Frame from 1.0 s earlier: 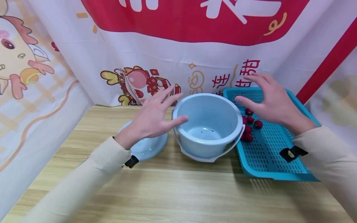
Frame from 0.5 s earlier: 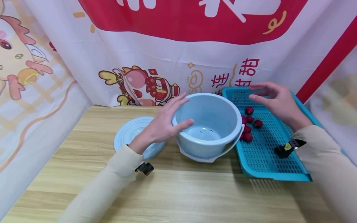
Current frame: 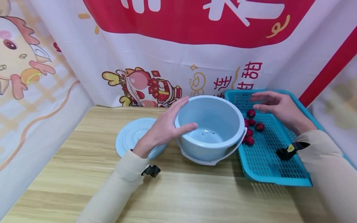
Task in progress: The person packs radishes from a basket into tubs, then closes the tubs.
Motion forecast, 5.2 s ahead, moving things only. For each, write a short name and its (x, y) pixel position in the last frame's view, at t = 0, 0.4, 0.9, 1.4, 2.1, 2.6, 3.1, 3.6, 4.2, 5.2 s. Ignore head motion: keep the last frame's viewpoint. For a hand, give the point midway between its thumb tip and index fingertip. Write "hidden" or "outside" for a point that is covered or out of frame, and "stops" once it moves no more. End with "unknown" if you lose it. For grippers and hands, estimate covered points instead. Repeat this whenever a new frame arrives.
small red radish: (246, 123) (246, 123) (246, 123) (246, 123) (247, 123) (247, 109) (247, 98) (232, 96) (214, 101) (209, 111)
right hand: (250, 100) (248, 103) (244, 111) (242, 122) (241, 123) (241, 108) (244, 96) (228, 95) (209, 102) (204, 113)

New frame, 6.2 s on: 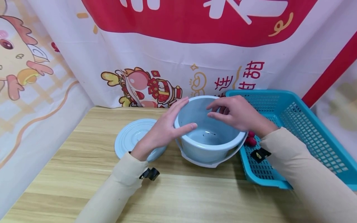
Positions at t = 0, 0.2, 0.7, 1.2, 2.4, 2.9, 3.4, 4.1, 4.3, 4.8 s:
small red radish: (248, 124) (248, 124) (248, 124) (248, 124) (248, 124) (248, 124) (249, 123) (248, 109) (247, 104) (245, 96)
right hand: (205, 113) (206, 112) (224, 96) (245, 84) (244, 108) (243, 118) (243, 122) (242, 108) (242, 103) (240, 94)

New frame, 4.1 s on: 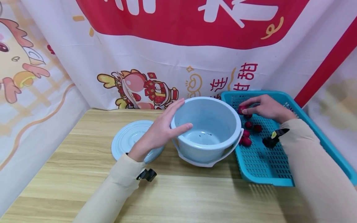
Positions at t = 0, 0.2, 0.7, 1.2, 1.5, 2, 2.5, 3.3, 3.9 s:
small red radish: (243, 110) (241, 105) (239, 96) (233, 93) (228, 96) (221, 102) (218, 107) (215, 109) (204, 135)
right hand: (237, 108) (237, 104) (235, 94) (231, 91) (224, 94) (218, 101) (216, 104) (212, 107) (212, 107)

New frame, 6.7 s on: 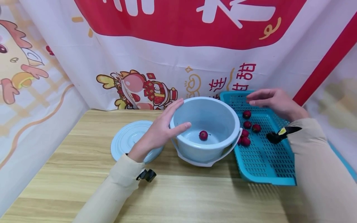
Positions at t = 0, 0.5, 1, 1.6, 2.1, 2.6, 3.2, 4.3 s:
small red radish: (247, 125) (247, 125) (247, 125) (247, 124) (245, 113) (243, 101) (242, 93) (221, 100)
right hand: (245, 99) (243, 113) (243, 121) (243, 123) (239, 112) (238, 100) (238, 91) (219, 98)

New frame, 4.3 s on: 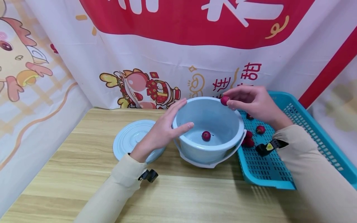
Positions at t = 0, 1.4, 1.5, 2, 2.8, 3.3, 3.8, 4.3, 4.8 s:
small red radish: (225, 100) (214, 114) (214, 114) (214, 114) hidden hidden hidden hidden hidden
right hand: (223, 98) (211, 113) (211, 113) (211, 114) (213, 111) (220, 102) (233, 94) (246, 87) (255, 86)

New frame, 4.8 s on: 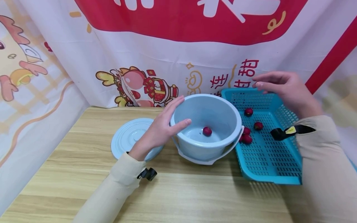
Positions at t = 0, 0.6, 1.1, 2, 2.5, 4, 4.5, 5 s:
small red radish: (258, 126) (258, 126) (258, 126) (258, 126) (255, 124) (247, 98) (244, 94) (237, 95)
right hand: (253, 83) (250, 90) (249, 105) (248, 115) (249, 122) (243, 94) (241, 91) (234, 91)

